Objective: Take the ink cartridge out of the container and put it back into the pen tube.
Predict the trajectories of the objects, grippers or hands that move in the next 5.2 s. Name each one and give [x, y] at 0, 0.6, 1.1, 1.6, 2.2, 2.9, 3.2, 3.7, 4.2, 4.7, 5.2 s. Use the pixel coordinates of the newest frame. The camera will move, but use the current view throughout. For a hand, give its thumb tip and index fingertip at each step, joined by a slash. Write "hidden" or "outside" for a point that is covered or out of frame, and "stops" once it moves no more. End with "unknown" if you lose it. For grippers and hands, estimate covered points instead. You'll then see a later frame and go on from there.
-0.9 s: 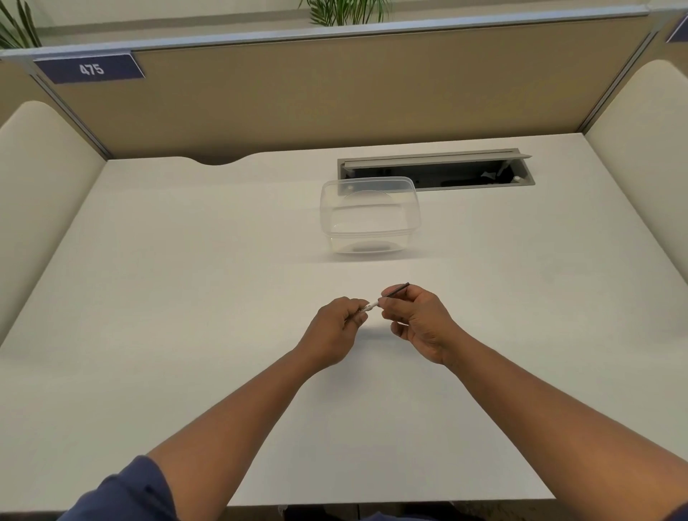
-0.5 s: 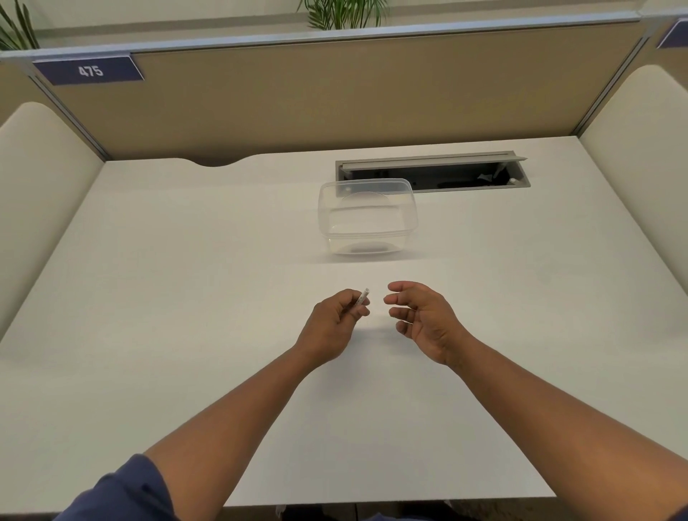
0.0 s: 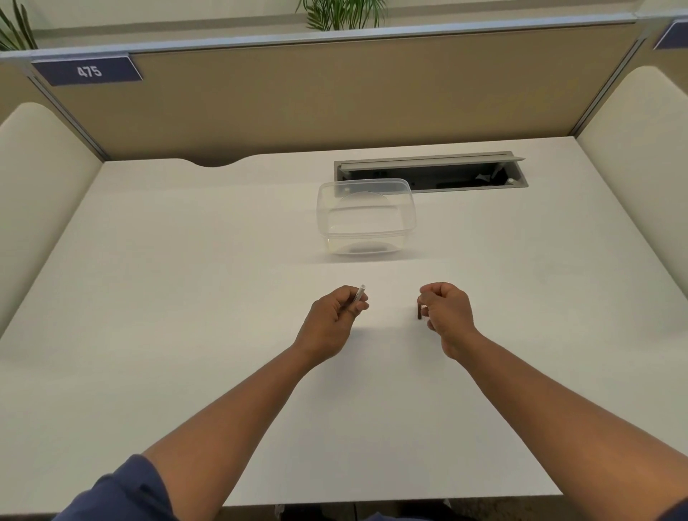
thin black ink cartridge: [419, 308] [420, 306] [416, 305] [385, 284] [382, 289] [387, 299] [386, 298] [386, 299] [386, 301] hidden hidden
left hand: [358, 304]/[365, 303] [356, 300]/[364, 299] [356, 304]/[363, 302] [356, 301]/[365, 298] [358, 303]/[368, 294] [362, 304]/[373, 300] [364, 302]/[361, 317] [365, 303]/[360, 318] [367, 303]/[369, 321] [365, 303]/[365, 316] [367, 308]/[367, 327]
right hand: [425, 299]/[421, 294] [409, 314]/[430, 322] [415, 311]/[424, 319] [393, 291]/[394, 290] [391, 293]/[389, 295] [387, 301]/[383, 300] [388, 301]/[382, 301] [386, 300]/[383, 311] [391, 301]/[388, 305] [391, 301]/[392, 315] [389, 302]/[390, 306]

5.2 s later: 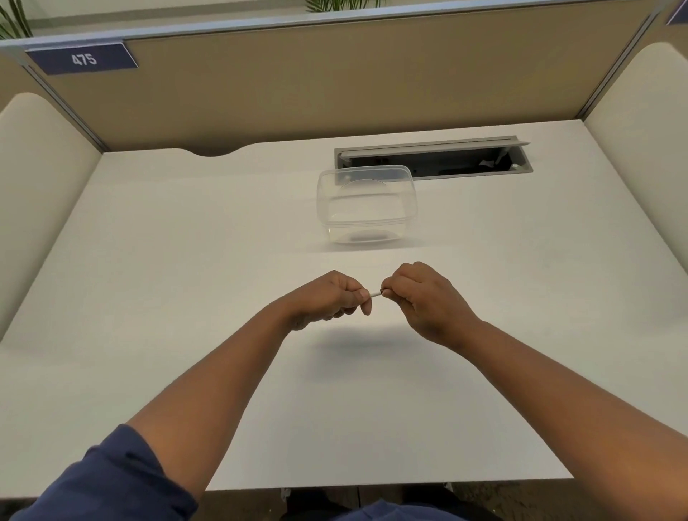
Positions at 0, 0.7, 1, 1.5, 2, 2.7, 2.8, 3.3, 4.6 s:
white pen tube with black cap: [349, 301] [348, 303] [347, 307] [352, 307] [350, 305] [352, 299] [352, 299] [372, 286] [368, 294]
left hand: [367, 296]/[367, 315] [366, 298]/[364, 319] [368, 301]/[366, 318] [370, 301]/[371, 322] [375, 301]/[363, 318] [376, 294]/[365, 310] [376, 295]/[363, 310] [338, 289]/[343, 290] [336, 300]/[340, 294]
right hand: [389, 289]/[390, 294] [386, 292]/[382, 301] [394, 298]/[389, 310] [390, 297]/[390, 305] [395, 305]/[397, 314] [391, 294]/[390, 309] [390, 293]/[388, 303] [414, 283]/[410, 284] [409, 294]/[404, 291]

